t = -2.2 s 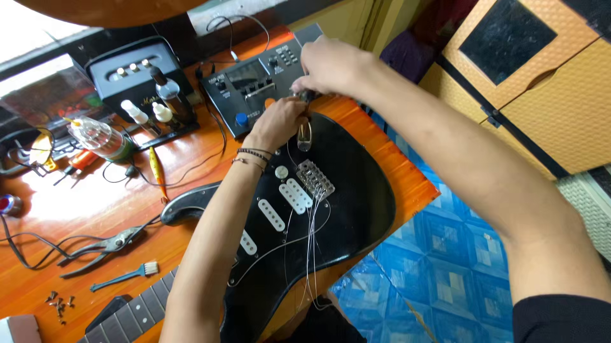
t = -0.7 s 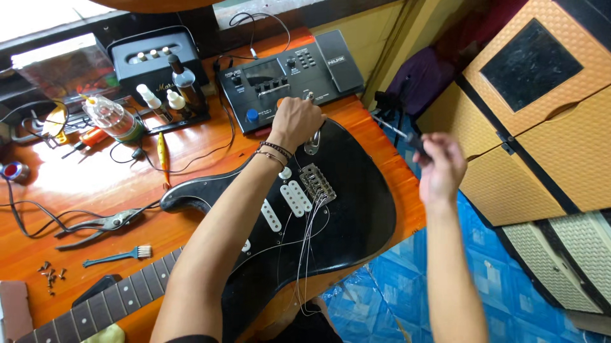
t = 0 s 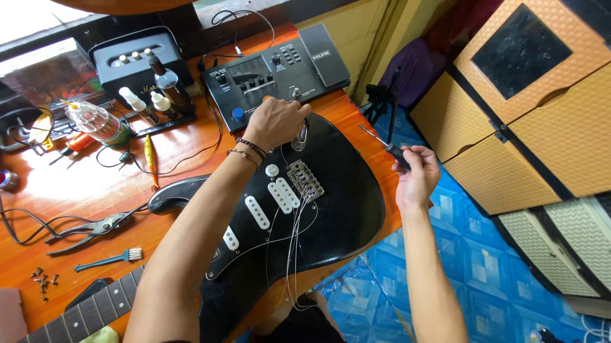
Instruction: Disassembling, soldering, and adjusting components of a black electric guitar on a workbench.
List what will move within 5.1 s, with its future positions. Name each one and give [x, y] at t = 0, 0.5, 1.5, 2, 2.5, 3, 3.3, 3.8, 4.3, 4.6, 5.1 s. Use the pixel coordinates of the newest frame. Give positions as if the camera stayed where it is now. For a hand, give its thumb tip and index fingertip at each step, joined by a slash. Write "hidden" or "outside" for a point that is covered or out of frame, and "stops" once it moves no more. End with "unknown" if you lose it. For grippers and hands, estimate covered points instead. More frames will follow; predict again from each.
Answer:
left hand: [297, 119]/[302, 112] [294, 107]/[292, 118] [86, 211]/[93, 210] [87, 195]/[97, 194] [44, 224]/[55, 219] [203, 158]/[209, 156] [218, 150]/[223, 147] [207, 150]/[212, 149] [123, 211]/[101, 250] [130, 301]/[124, 300] [322, 148]/[314, 126]

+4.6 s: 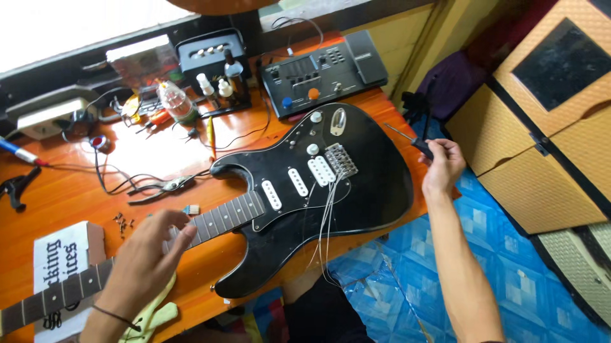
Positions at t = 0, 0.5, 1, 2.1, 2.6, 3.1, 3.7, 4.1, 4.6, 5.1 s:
chrome output jack plate: [338, 122] [338, 122] hidden [332, 118] [314, 117] [318, 117] [324, 102] [322, 105] [334, 96] [339, 90]
left hand: [196, 228]/[189, 230] [356, 132]/[350, 112] [339, 123]/[331, 110] [347, 110]/[337, 110] [327, 107]/[320, 108] [331, 108]/[328, 108] [337, 92]/[334, 96] [319, 111]/[329, 103] [344, 88]/[342, 96] [336, 99]/[344, 88]

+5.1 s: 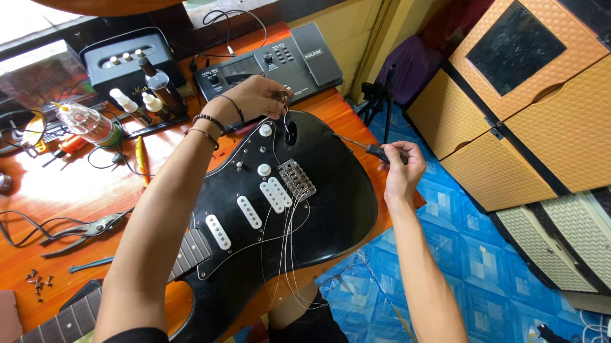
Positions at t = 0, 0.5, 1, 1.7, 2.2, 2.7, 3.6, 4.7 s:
black-handled screwdriver: [370, 149] [370, 149] [368, 149] [364, 149] [355, 151] stops
chrome output jack plate: [284, 99] [298, 102] [310, 106] [309, 127] [304, 137] [298, 131] [284, 116] [285, 123]
left hand: [281, 111]/[290, 96] [303, 115]/[305, 99] [310, 115]/[317, 98] [301, 135]/[315, 116] [297, 140]/[315, 131] [294, 145]/[306, 127] [284, 130]/[290, 113] [288, 135]/[297, 114]
right hand: [387, 147]/[391, 146] [387, 146]/[391, 145] [386, 147]/[389, 146] [382, 147]/[385, 147] [373, 150]/[375, 148] stops

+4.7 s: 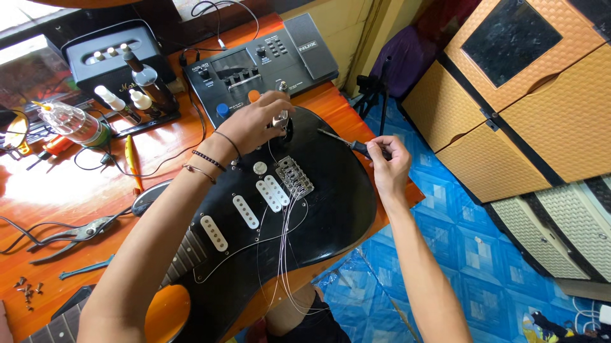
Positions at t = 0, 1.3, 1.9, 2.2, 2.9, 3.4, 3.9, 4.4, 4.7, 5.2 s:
chrome output jack plate: [281, 119] [271, 112] [243, 105] [242, 105] [234, 105] [232, 111] [233, 110] [235, 112] [235, 112] [233, 119]
left hand: [284, 131]/[293, 109] [278, 97]/[278, 118] [254, 104]/[261, 104] [255, 104]/[262, 104] [254, 114]/[261, 109] [252, 119]/[257, 109] [255, 121]/[261, 107] [256, 122]/[264, 107] [256, 121]/[264, 107] [258, 126]/[261, 114]
right hand: [370, 144]/[371, 143] [374, 148]/[374, 146] [360, 141]/[366, 133] [358, 146]/[362, 137] [353, 145]/[354, 132] [277, 123]/[277, 112] [268, 121]/[269, 116] [269, 121]/[271, 118] [271, 121]/[271, 117] [273, 125]/[275, 118]

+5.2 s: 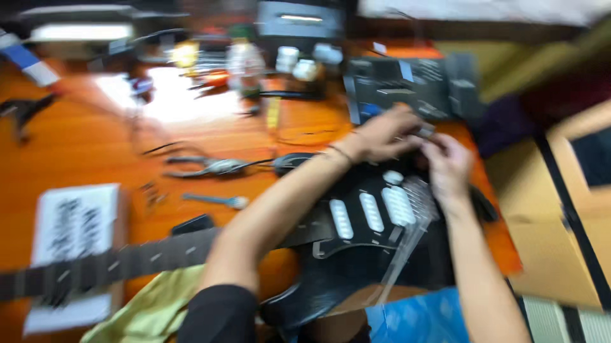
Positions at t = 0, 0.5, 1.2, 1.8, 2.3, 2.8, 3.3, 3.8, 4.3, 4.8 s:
chrome output jack plate: [424, 131] [424, 128] [425, 123] [437, 128] [420, 123] [386, 137] [384, 142] [399, 138] stops
blue and white soldering iron: [19, 57] [19, 57] [19, 57] [19, 57] [19, 57] [19, 57] [19, 57] [19, 57] [19, 57] [32, 50]
left hand: [422, 143]/[422, 132] [422, 145]/[431, 130] [417, 124]/[420, 112] [431, 146]/[428, 136] [385, 138]/[387, 124] [385, 152]/[398, 134] [386, 156]/[389, 132] [168, 193]/[163, 161] [81, 313]/[76, 302] [74, 305]/[80, 297]
right hand: [416, 144]/[418, 139] [366, 79]/[372, 66] [122, 140]/[121, 131] [115, 123]/[108, 114] [249, 211]/[234, 191] [418, 215]/[420, 204] [405, 130]/[398, 126] [185, 108]/[178, 105] [44, 86]/[42, 80] [42, 63]/[62, 57]

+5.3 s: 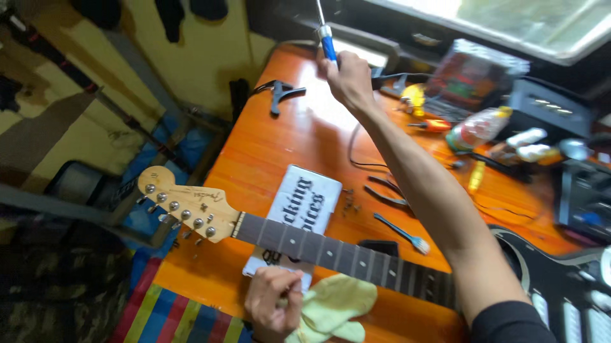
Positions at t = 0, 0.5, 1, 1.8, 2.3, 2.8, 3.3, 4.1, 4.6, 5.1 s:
chrome output jack plate: [606, 265] [606, 265] [606, 265] [606, 265] [606, 265] outside outside outside outside outside
blue and white soldering iron: [328, 47] [496, 162] [598, 230] outside outside outside outside outside outside outside
left hand: [296, 282]/[301, 277] [305, 284]/[310, 278] [301, 285]/[304, 280] [605, 336]/outside outside outside outside outside outside outside
right hand: [327, 62]/[331, 74] [494, 182]/[464, 169] [572, 244]/[539, 220] outside outside outside outside outside outside outside

